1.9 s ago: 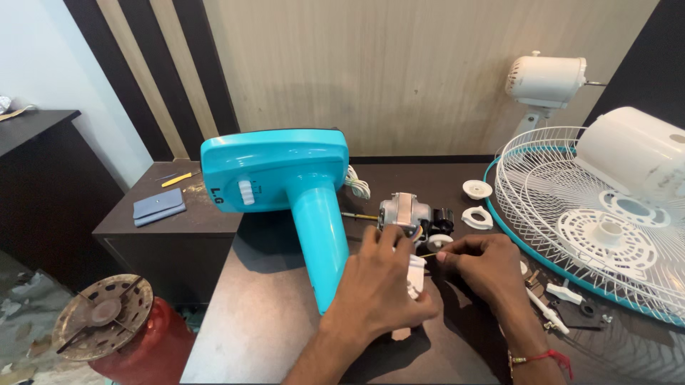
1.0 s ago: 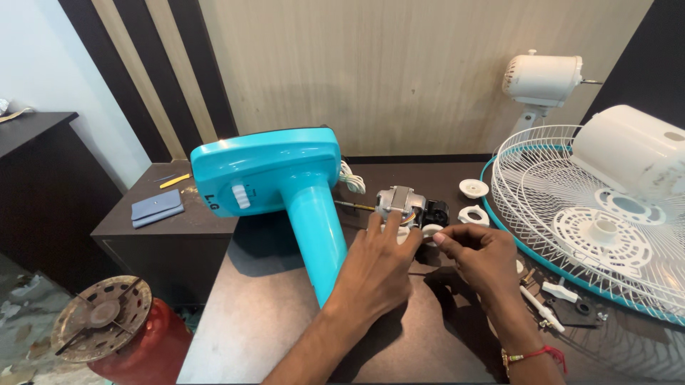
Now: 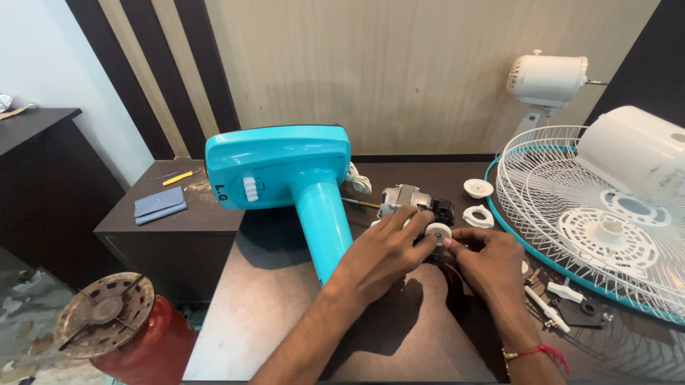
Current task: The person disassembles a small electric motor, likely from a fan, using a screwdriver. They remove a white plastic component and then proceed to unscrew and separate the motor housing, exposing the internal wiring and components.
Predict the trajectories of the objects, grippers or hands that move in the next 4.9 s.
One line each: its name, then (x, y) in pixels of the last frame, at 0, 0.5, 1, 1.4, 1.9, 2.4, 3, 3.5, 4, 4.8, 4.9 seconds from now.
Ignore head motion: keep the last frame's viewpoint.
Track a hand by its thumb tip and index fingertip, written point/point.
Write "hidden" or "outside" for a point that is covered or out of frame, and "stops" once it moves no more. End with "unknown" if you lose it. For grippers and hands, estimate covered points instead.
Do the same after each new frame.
left hand: (415, 250)/(427, 234) (410, 246)/(410, 246) (424, 246)/(416, 247) (412, 243)/(405, 248) (408, 244)/(405, 249) (407, 242)/(404, 250) (409, 244)/(404, 250) (410, 247)/(406, 251) (412, 248)/(408, 249) (412, 248)/(430, 179) (415, 249)/(424, 191)
right hand: (447, 241)/(452, 236) (443, 242)/(449, 237) (446, 238)/(451, 235) (447, 239)/(449, 237) (446, 239)/(451, 231) (441, 231)/(444, 223) (446, 232)/(450, 230) (464, 226)/(465, 209) (459, 239)/(456, 224) (453, 247)/(447, 230) (454, 248)/(447, 231)

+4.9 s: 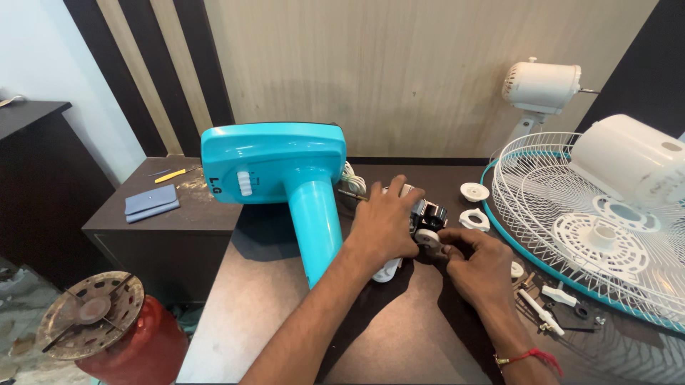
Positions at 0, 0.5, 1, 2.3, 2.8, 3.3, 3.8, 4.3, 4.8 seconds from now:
fan motor with white crank wheel and bracket: (422, 216) (419, 213) (418, 208) (367, 162) (367, 164) (367, 164) (368, 166) (374, 167) (374, 168)
small metal screw: hidden hidden hidden (405, 144) (409, 163) (410, 159) (400, 167) (395, 170) (396, 172)
left hand: (411, 250)/(420, 192) (418, 246)/(413, 196) (425, 244)/(406, 188) (398, 175)/(378, 147) (393, 174)/(374, 153) (392, 171)/(377, 153) (395, 180)/(375, 153) (396, 185)/(378, 153) (396, 185)/(377, 150)
right hand: (449, 249)/(442, 233) (449, 245)/(446, 231) (449, 228)/(447, 218) (413, 149)/(417, 139) (421, 167)/(424, 151) (419, 166)/(420, 149) (411, 173)/(426, 137) (403, 175)/(436, 124) (405, 176)/(448, 121)

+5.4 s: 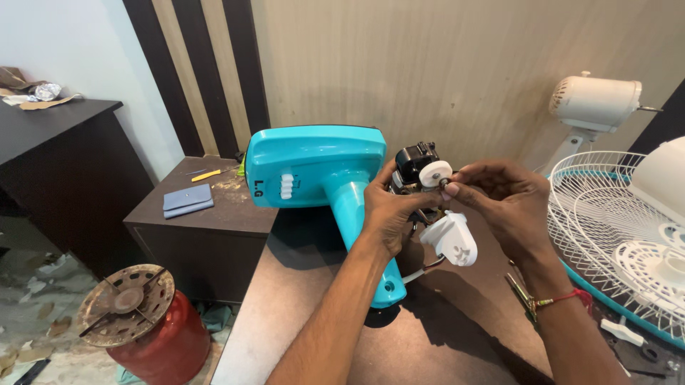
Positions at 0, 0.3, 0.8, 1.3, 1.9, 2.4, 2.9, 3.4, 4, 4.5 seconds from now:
left hand: (444, 199)/(423, 159) (443, 194)/(421, 155) (442, 196)/(417, 152) (444, 192)/(418, 153) (442, 194)/(416, 153) (442, 196)/(414, 151) stops
right hand: (455, 189)/(463, 174) (451, 191)/(457, 180) (449, 188)/(453, 182) (447, 188)/(456, 178) (449, 188)/(453, 174) (447, 188)/(452, 178) (448, 190)/(453, 184) (448, 189)/(452, 180) (443, 187)/(446, 181) (445, 187)/(449, 176)

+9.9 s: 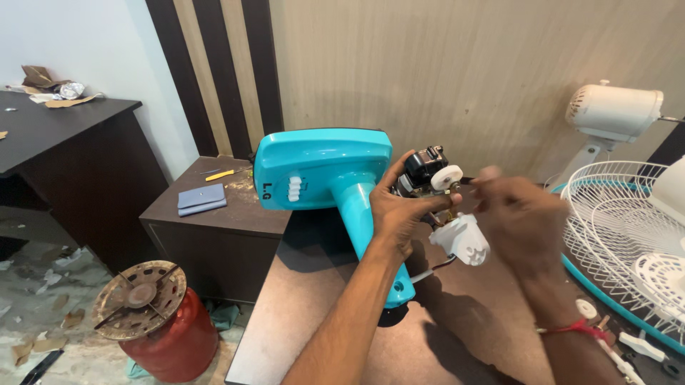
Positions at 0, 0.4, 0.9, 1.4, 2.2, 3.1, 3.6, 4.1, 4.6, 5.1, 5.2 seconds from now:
green-handled screwdriver: hidden (554, 328) (537, 279) (583, 124) (509, 226) (506, 221) (484, 220) (490, 218) (502, 215) (493, 217) (492, 216)
left hand: (457, 201)/(420, 153) (456, 199)/(426, 155) (454, 197)/(433, 169) stops
right hand: (480, 174)/(476, 182) (521, 260)/(533, 262) (531, 259)/(532, 266) (554, 160)/(541, 152) (481, 208)/(489, 197) (479, 215)/(502, 205) (462, 232)/(492, 210) (474, 224)/(506, 217) (489, 221)/(540, 210) (491, 224)/(510, 207) (485, 218)/(511, 209)

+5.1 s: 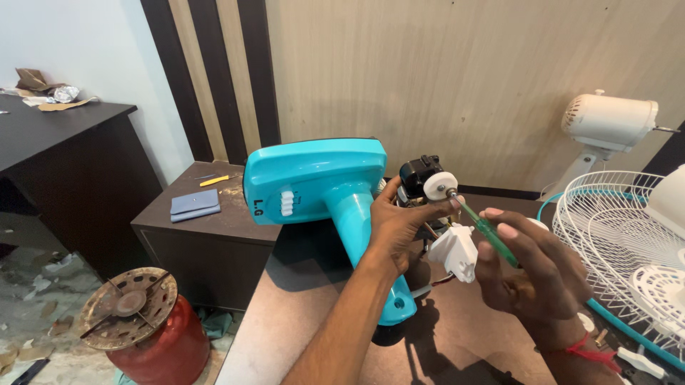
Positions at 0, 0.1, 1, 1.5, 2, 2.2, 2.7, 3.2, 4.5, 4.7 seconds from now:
small metal screw: (452, 194) (450, 192) (442, 194) (437, 197) stops
green-handled screwdriver: (488, 232) (487, 231) (481, 236) (479, 230) (486, 226) (485, 225) (466, 234) (459, 227) (472, 249) (472, 246)
left hand: (458, 206)/(434, 180) (456, 205)/(432, 180) (452, 216)/(426, 182) (451, 218)/(425, 185) (434, 211)/(420, 182) (435, 210)/(420, 183) (441, 214)/(421, 181) stops
right hand: (486, 238)/(506, 222) (481, 232)/(506, 224) (462, 232)/(498, 239) (466, 240)/(495, 227) (482, 228)/(508, 206) (481, 230)/(504, 209) (461, 250)/(491, 236) (461, 245)/(459, 238) (456, 248)/(466, 248) (452, 252)/(473, 239)

